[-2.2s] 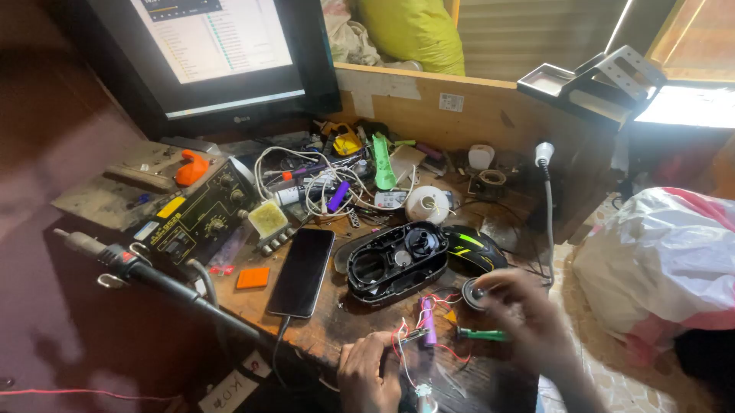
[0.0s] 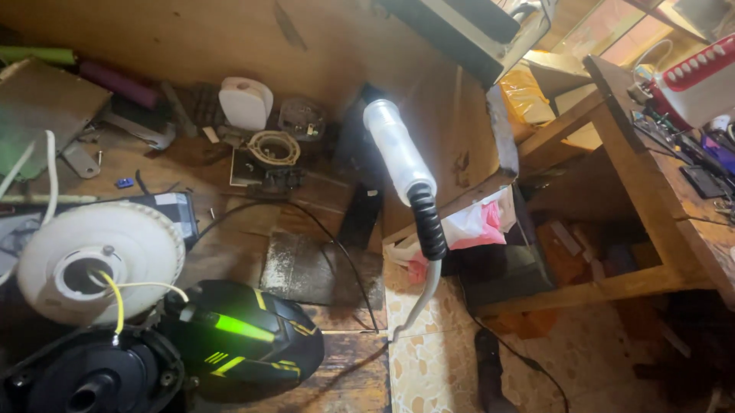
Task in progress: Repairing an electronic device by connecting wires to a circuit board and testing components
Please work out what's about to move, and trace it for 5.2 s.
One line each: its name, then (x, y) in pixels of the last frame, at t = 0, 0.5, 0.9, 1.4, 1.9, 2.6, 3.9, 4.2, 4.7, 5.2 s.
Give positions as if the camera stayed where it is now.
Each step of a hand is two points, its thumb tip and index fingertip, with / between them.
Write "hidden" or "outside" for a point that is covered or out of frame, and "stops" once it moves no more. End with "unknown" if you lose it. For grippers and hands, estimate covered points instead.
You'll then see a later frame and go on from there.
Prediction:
small round speaker driver: hidden hidden hidden (362, 387) outside stops

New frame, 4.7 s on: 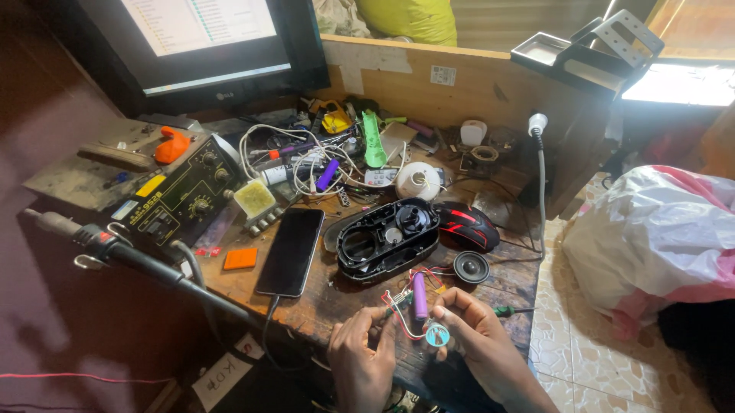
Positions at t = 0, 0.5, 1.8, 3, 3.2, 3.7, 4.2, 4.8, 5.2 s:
left hand: (399, 318)/(391, 318) (401, 317)/(390, 317) (382, 317)/(386, 312) (348, 306)/(362, 305) (356, 243)/(353, 229) (387, 230)/(382, 218) (386, 242)/(381, 240) (384, 234)/(372, 228) (383, 234)/(372, 228)
right hand: (435, 310)/(435, 314) (436, 311)/(434, 316) (409, 310)/(412, 320) (415, 311)/(413, 318) (416, 309)/(413, 318) (423, 307)/(420, 314) (422, 307)/(422, 313) (424, 309)/(418, 311) (420, 311)/(419, 317)

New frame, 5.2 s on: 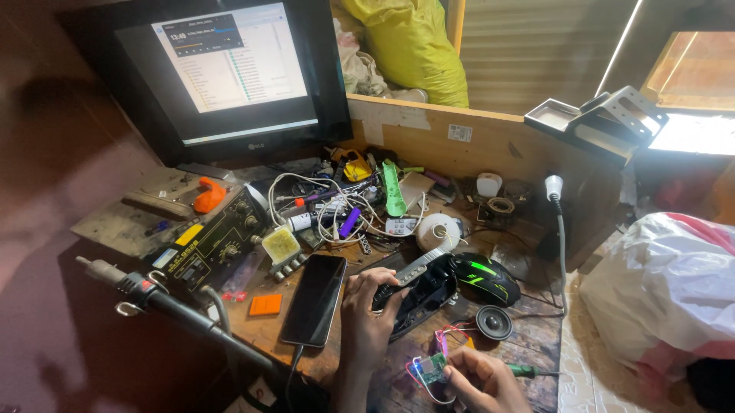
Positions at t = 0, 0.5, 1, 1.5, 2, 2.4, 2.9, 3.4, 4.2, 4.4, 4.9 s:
purple cylindrical battery: (442, 345) (442, 344) (441, 346) (442, 351) (444, 361) stops
left hand: (406, 291)/(397, 286) (407, 291)/(398, 285) (397, 287)/(391, 276) (387, 286)/(385, 282) (398, 369)/(407, 370) (414, 370)/(421, 376) (415, 368)/(420, 383) (410, 364)/(415, 387) stops
right hand: (442, 369)/(441, 375) (445, 368)/(440, 374) (448, 366)/(448, 376) (447, 362)/(447, 371) (447, 362)/(449, 373) (445, 361)/(446, 375) (442, 359)/(442, 373) (439, 357)/(448, 374) (435, 349)/(443, 371) stops

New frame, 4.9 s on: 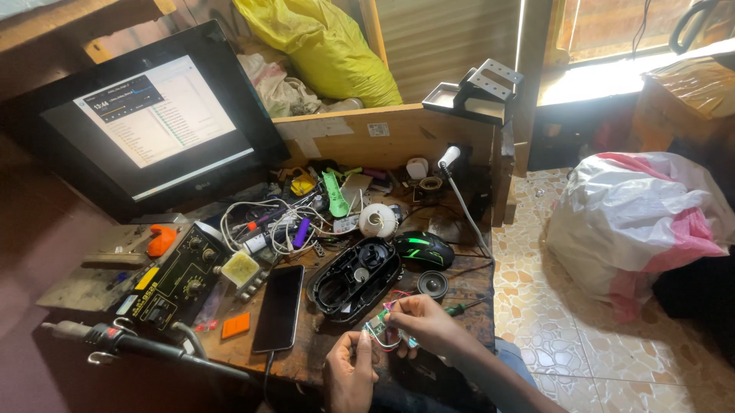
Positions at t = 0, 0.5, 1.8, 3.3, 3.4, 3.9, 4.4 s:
purple cylindrical battery: (389, 322) (389, 323) hidden (395, 332) (395, 333) (401, 335) (402, 338)
small LED lamp with reflector: (411, 342) (411, 342) (414, 342) (416, 352) (415, 352) (420, 353) (421, 356)

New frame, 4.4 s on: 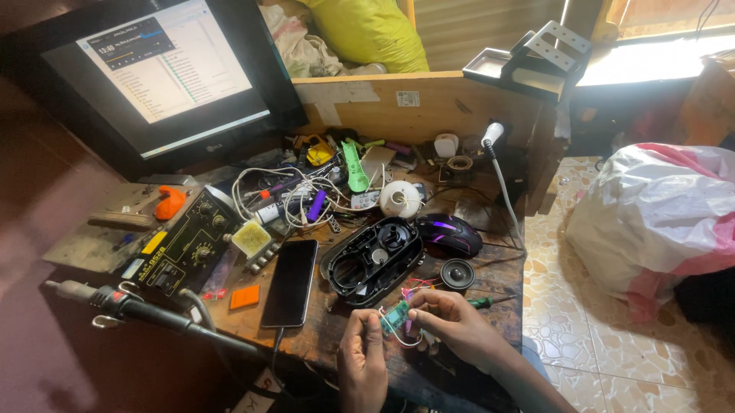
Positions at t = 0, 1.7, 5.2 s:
purple cylindrical battery: (410, 319) (394, 329) (394, 329)
small LED lamp with reflector: (428, 338) (403, 355) (403, 355)
black charging cable: (277, 342) (277, 342) (420, 371)
left hand: (372, 317)/(386, 327) (401, 410)/(394, 404) (373, 403)/(372, 385)

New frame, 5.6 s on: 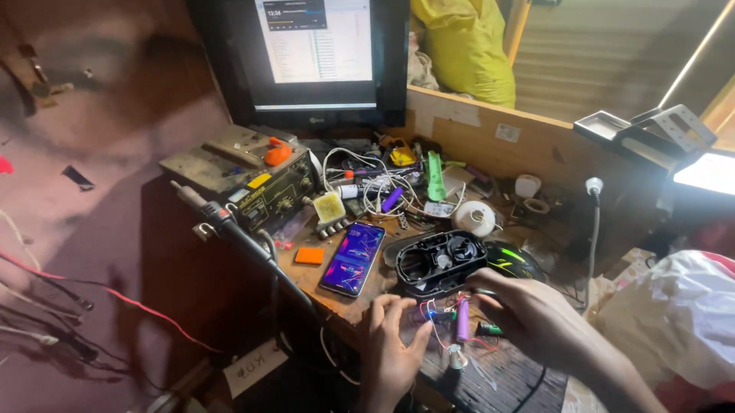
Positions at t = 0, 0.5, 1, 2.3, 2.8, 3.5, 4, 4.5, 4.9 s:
green circuit board with wires: (442, 315) (432, 317) (438, 317) hidden hidden (434, 320) stops
black charging cable: (540, 376) (522, 355) (523, 358) (511, 369) (501, 363) (463, 368) (452, 334) (414, 343) (411, 349)
left hand: (429, 326)/(415, 306) (433, 312)/(426, 313) (431, 311)/(425, 317) (429, 316)/(425, 320) (429, 312)/(420, 317) (431, 317)/(424, 319) (431, 313)/(421, 319) (423, 325)/(419, 308) (433, 327)/(420, 309)
right hand: (475, 302)/(467, 290) (434, 301)/(429, 307) (432, 302)/(442, 312) (443, 314)/(440, 311) (417, 310)/(425, 305) (446, 304)/(431, 303) (442, 308)/(434, 289) (444, 308)/(437, 305) (445, 303)/(439, 306)

